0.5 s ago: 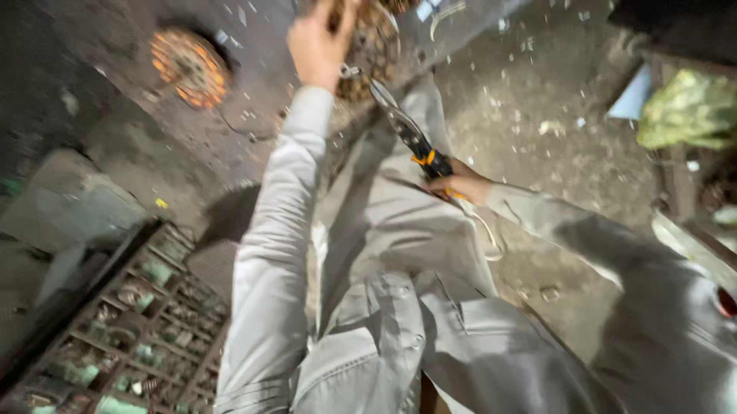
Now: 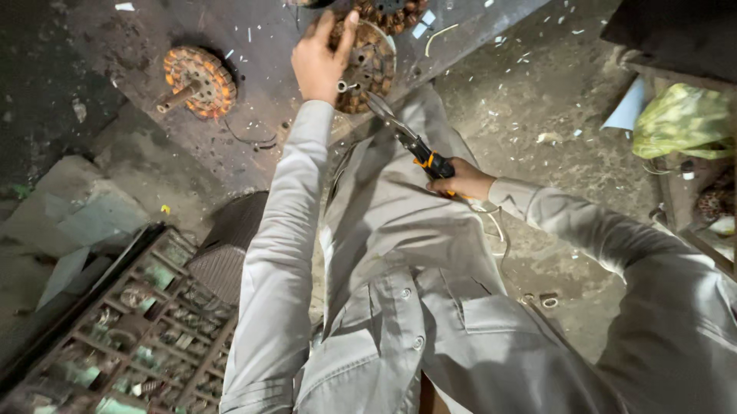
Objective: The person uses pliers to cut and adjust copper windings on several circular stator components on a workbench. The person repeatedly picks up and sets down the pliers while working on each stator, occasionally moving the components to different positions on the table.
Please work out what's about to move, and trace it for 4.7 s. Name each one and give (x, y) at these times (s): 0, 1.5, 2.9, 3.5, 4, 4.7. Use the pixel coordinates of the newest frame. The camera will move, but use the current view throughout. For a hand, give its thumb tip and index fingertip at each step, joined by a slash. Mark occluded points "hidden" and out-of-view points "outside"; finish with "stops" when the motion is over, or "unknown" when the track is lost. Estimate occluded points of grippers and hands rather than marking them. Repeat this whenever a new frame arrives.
snips with black and orange handles: (419, 149) (413, 155) (447, 143) (433, 146) (433, 154) (428, 151)
left hand: (357, 9)/outside (354, 14)/(338, 6) outside (334, 10)/(329, 11) (334, 25)/(326, 18) (338, 10)/(327, 14)
right hand: (427, 191)/(432, 186) (417, 193)/(424, 188) (466, 185)/(468, 184) (443, 186)/(434, 163) (450, 196)/(441, 182) (445, 190)/(444, 180)

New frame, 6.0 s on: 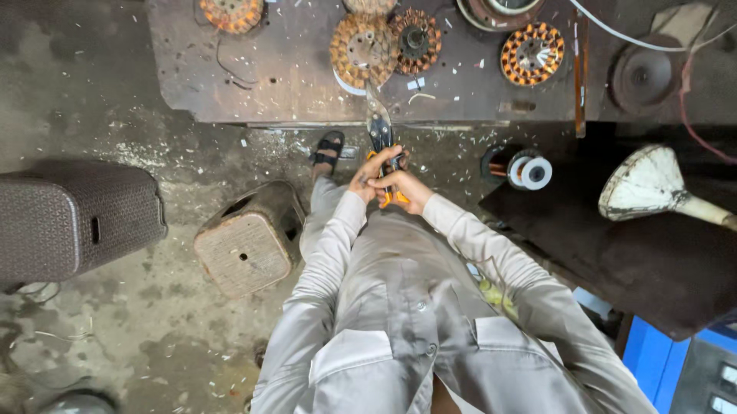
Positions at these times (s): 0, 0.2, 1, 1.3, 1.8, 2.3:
snips with black and orange handles: (381, 138) (380, 143) (382, 137) (382, 137) (387, 126) (393, 118)
left hand: (399, 147)/(409, 156) (396, 149)/(405, 155) (391, 141)/(408, 148) (399, 144)/(407, 153) (392, 132)/(411, 125) (414, 118)/(424, 124)
right hand: (367, 181)/(371, 186) (364, 181)/(365, 186) (376, 180)/(376, 183) (376, 180)/(376, 182) (380, 169)/(382, 173) (393, 166)/(395, 166)

